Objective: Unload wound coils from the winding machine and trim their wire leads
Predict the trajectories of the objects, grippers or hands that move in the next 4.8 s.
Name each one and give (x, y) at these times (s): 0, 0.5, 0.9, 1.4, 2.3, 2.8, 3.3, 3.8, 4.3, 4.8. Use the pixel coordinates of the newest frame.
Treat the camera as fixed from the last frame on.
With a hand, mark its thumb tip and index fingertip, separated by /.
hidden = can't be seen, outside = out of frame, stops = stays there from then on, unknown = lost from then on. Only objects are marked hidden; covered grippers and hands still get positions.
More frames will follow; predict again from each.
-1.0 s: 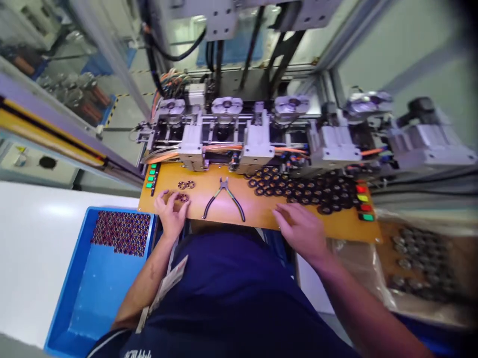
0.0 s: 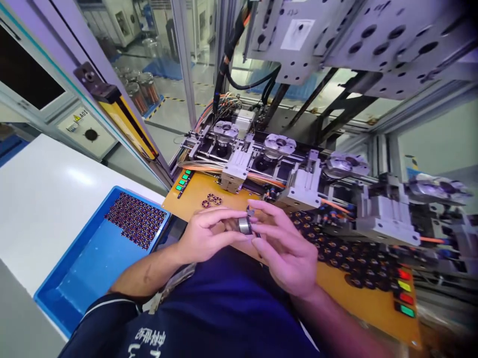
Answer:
black ring-shaped stator core: (244, 226) (222, 205) (233, 128) (225, 127) stops
black ring-shaped stator core: hidden hidden hidden hidden hidden hidden (285, 220) (253, 231) (240, 222) (255, 195)
left hand: (248, 239)/(252, 216) (226, 212)/(227, 198) (205, 207)/(195, 189) (204, 208)/(198, 193) (205, 207)/(201, 195) (228, 144)/(226, 128) (236, 134)/(236, 115) (256, 241)/(262, 222) (242, 229)/(247, 213) (230, 214)/(230, 195)
right hand: (251, 236)/(246, 228) (228, 215)/(221, 211) (234, 134)/(232, 137) (227, 128)/(225, 132) (239, 135)/(223, 135) (326, 174)/(348, 141) (284, 226)/(283, 222) (260, 238)/(255, 236) (244, 227)/(239, 225) (261, 195)/(254, 194)

